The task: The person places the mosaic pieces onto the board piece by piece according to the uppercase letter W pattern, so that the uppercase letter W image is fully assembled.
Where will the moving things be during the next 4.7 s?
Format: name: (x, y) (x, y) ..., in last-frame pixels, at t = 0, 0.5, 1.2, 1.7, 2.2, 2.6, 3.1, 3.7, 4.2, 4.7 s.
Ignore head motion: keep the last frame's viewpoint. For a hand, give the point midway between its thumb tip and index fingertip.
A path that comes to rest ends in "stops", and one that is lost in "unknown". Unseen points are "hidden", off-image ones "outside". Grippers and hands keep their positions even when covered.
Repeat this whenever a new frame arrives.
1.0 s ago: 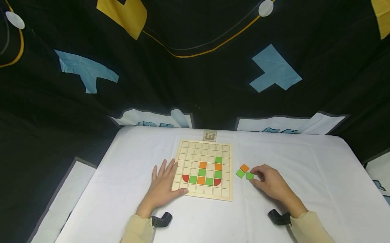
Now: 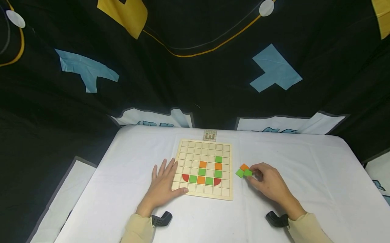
green square tile: (248, 173) (240, 173) (223, 174) (213, 174) (205, 173) (198, 172) (194, 171) (189, 169) stops
right hand: (244, 173) (235, 174) (219, 174) (209, 175) (201, 174) (195, 172) (190, 171) (185, 168) (183, 169) (182, 170)

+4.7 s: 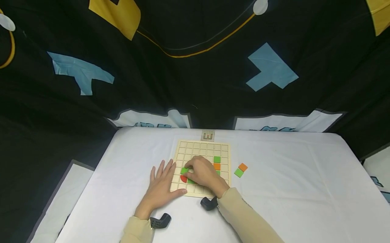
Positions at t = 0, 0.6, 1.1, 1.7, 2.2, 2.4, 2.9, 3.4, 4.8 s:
right hand: (180, 171) (180, 170) (180, 169) (188, 169) (210, 167) (218, 165) (233, 165) (239, 166) (240, 168)

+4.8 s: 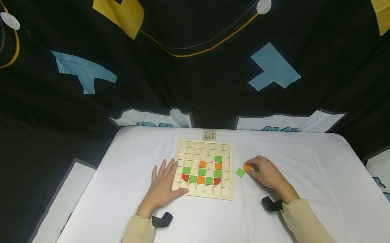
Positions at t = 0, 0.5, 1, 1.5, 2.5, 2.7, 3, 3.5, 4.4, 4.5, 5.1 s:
orange square tile: (247, 167) (247, 166) (242, 165) (232, 168) (211, 167) (207, 166) (202, 166) (196, 163) (189, 163) stops
right hand: (241, 168) (241, 166) (236, 166) (226, 168) (204, 168) (201, 167) (196, 166) (190, 163) (183, 162) stops

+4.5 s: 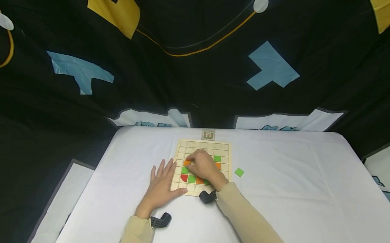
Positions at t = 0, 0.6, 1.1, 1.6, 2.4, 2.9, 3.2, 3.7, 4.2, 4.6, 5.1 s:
right hand: (182, 162) (181, 161) (182, 161) (186, 161) (217, 169) (231, 171) (234, 171) stops

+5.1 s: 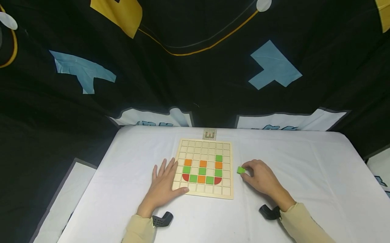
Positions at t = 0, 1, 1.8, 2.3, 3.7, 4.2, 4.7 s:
green square tile: (241, 170) (238, 167) (226, 165) (216, 162) (195, 157) (192, 156) (190, 155)
right hand: (237, 170) (233, 168) (221, 165) (212, 163) (191, 157) (188, 155) (187, 155)

